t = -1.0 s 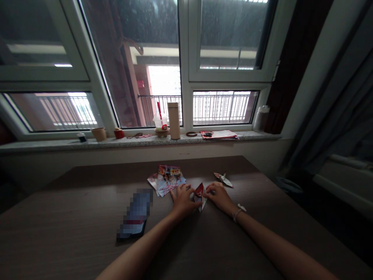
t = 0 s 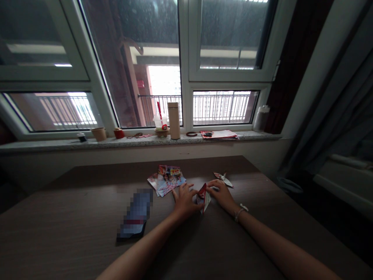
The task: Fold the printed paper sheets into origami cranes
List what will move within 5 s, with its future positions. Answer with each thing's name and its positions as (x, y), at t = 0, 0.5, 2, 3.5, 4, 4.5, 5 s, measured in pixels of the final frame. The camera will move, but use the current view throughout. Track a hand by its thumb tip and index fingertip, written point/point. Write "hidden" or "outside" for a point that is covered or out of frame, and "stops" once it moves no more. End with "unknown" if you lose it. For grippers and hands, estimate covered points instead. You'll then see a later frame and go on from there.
left hand: (203, 206)/(200, 196) (204, 206)/(201, 195) (201, 202)/(199, 193) (197, 194)/(198, 192) stops
right hand: (206, 187)/(206, 188) (207, 184)/(208, 186) (206, 191)/(207, 192) (208, 193)/(207, 191) (207, 193)/(206, 192) (207, 194)/(206, 190) (204, 199)/(204, 195)

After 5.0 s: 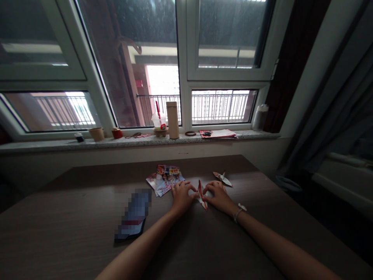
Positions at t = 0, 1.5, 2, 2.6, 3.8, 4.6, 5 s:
partly folded printed paper: (202, 195) (202, 196) (204, 201) (204, 199) (203, 201) (202, 202) (203, 206)
left hand: (197, 194)/(196, 191) (197, 195)/(196, 193) (199, 197)/(199, 196) (198, 196)/(198, 195) (197, 195)/(197, 196) (197, 193)/(197, 195) (200, 198)/(200, 199)
right hand: (203, 198)/(203, 194) (205, 199)/(205, 192) (205, 188)/(204, 187) (206, 190)/(205, 192) (204, 193)/(204, 194) (203, 194)/(203, 195) (205, 191)/(203, 191)

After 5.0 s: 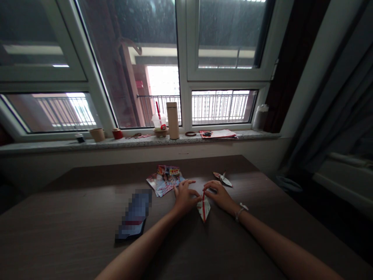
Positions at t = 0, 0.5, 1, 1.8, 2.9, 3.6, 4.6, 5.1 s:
left hand: (201, 198)/(200, 199) (200, 196)/(200, 197) (199, 196)/(199, 197) (199, 195)/(199, 194) (197, 192)/(198, 189) (196, 200)/(197, 199) (199, 195)/(198, 195) (195, 197)/(198, 194)
right hand: (205, 191)/(203, 191) (204, 190)/(205, 193) (203, 194)/(203, 195) (202, 197)/(203, 198) (204, 192)/(204, 193) (205, 199)/(205, 201) (202, 195)/(202, 194) (206, 196)/(203, 194)

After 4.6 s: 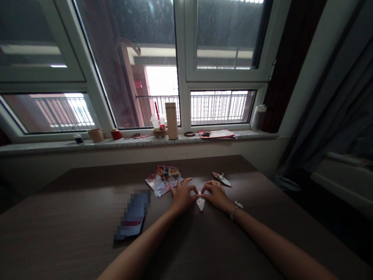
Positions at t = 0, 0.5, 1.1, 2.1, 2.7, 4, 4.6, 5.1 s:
left hand: (198, 195)/(197, 195) (194, 197)/(197, 194) (197, 200)/(196, 194) (201, 206)/(197, 193) (197, 202)/(195, 193) (193, 194)/(193, 191) (193, 196)/(195, 195) (195, 199)/(197, 196)
right hand: (201, 194)/(201, 194) (205, 196)/(201, 194) (201, 201)/(202, 194) (203, 199)/(201, 192) (202, 208)/(201, 194) (202, 194)/(204, 193) (202, 195)/(200, 194) (202, 198)/(202, 196)

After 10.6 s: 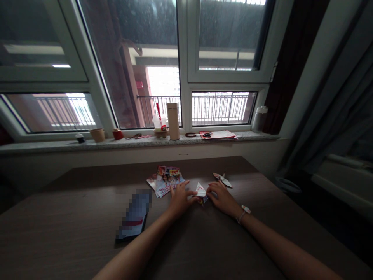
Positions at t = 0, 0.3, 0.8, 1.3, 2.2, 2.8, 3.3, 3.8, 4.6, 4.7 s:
right hand: (208, 193)/(206, 195) (208, 192)/(207, 194) (208, 197)/(205, 199) (206, 192)/(205, 195) (204, 193)/(201, 192) (204, 194)/(199, 191) (205, 194)/(203, 192) stops

